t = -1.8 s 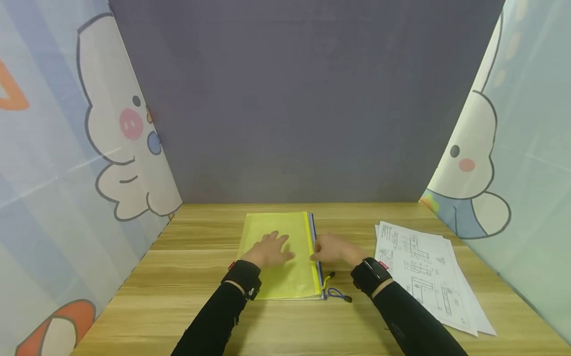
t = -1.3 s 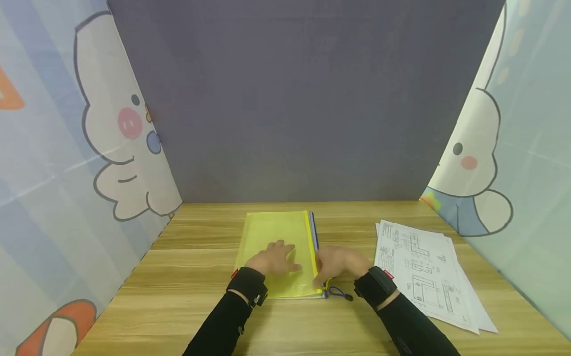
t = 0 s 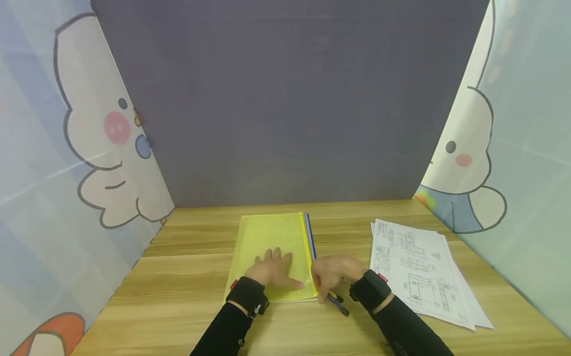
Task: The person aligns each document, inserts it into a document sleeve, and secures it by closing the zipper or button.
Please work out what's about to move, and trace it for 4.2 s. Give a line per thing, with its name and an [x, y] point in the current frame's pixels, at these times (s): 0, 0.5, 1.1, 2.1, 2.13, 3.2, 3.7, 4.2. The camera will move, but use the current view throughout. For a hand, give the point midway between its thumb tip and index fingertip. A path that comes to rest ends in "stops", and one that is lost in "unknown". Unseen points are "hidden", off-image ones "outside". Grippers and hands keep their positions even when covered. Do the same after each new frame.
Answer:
left hand: [297, 275] [297, 275] [308, 284] stops
right hand: [324, 306] [327, 296] [323, 292] stops

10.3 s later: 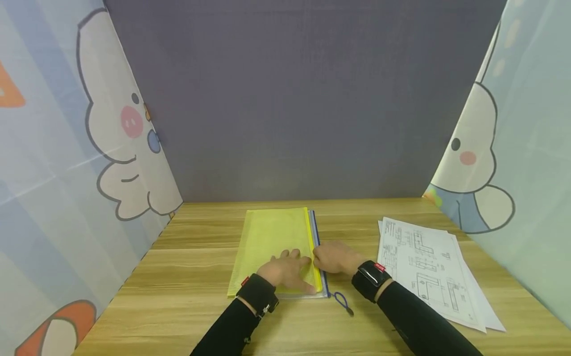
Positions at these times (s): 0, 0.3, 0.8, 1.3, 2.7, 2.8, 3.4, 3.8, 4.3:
right hand: [319, 267] [319, 267] [319, 265] [318, 264] [317, 255] [317, 254] [317, 251] [317, 249] [317, 246]

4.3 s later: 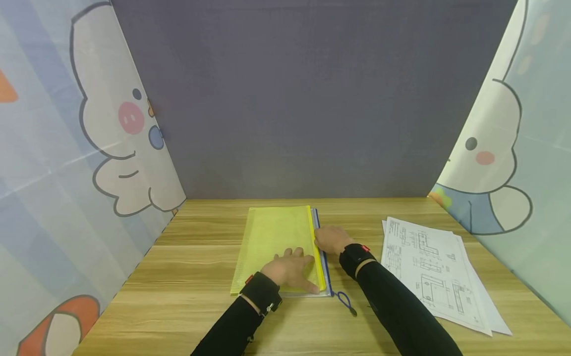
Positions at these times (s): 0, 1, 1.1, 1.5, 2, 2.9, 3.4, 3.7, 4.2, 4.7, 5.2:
yellow mesh zipper document sleeve: [279, 247] [281, 248] [282, 248] [281, 252] [278, 257] [280, 265] [280, 271] [280, 271] [279, 276] [278, 280] [279, 282]
left hand: [317, 280] [319, 281] [320, 281] [315, 272] [304, 270] [307, 279] [306, 277] [306, 278] [309, 279] stops
right hand: [319, 245] [321, 244] [321, 245] [322, 250] [320, 257] [322, 262] [321, 265] [321, 266] [322, 271] [323, 274] [323, 277]

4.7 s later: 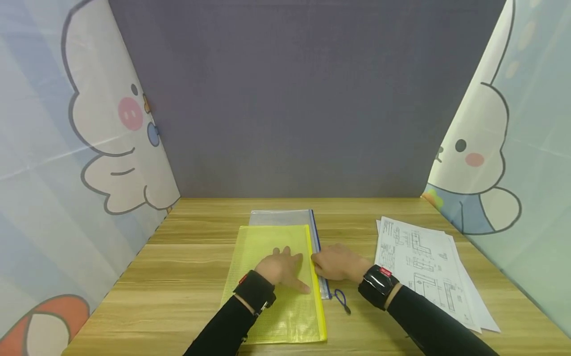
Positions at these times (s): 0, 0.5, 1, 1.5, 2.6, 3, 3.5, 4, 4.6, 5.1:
right hand: [318, 273] [319, 275] [319, 273] [318, 265] [316, 253] [315, 250] [315, 246] [314, 242] [314, 239] [314, 237]

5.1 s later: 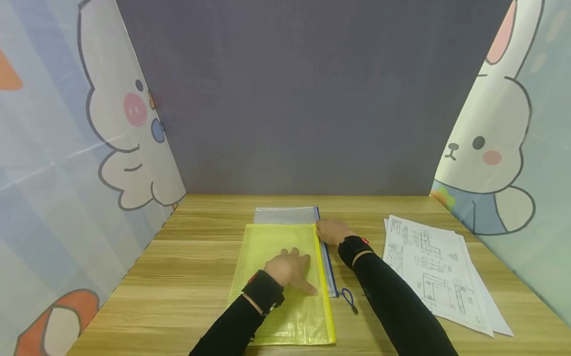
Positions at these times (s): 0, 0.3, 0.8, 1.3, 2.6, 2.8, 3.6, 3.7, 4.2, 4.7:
right hand: [320, 235] [320, 233] [320, 233] [325, 230] [346, 236] [360, 239] [446, 252] [450, 253] [456, 252] [457, 255]

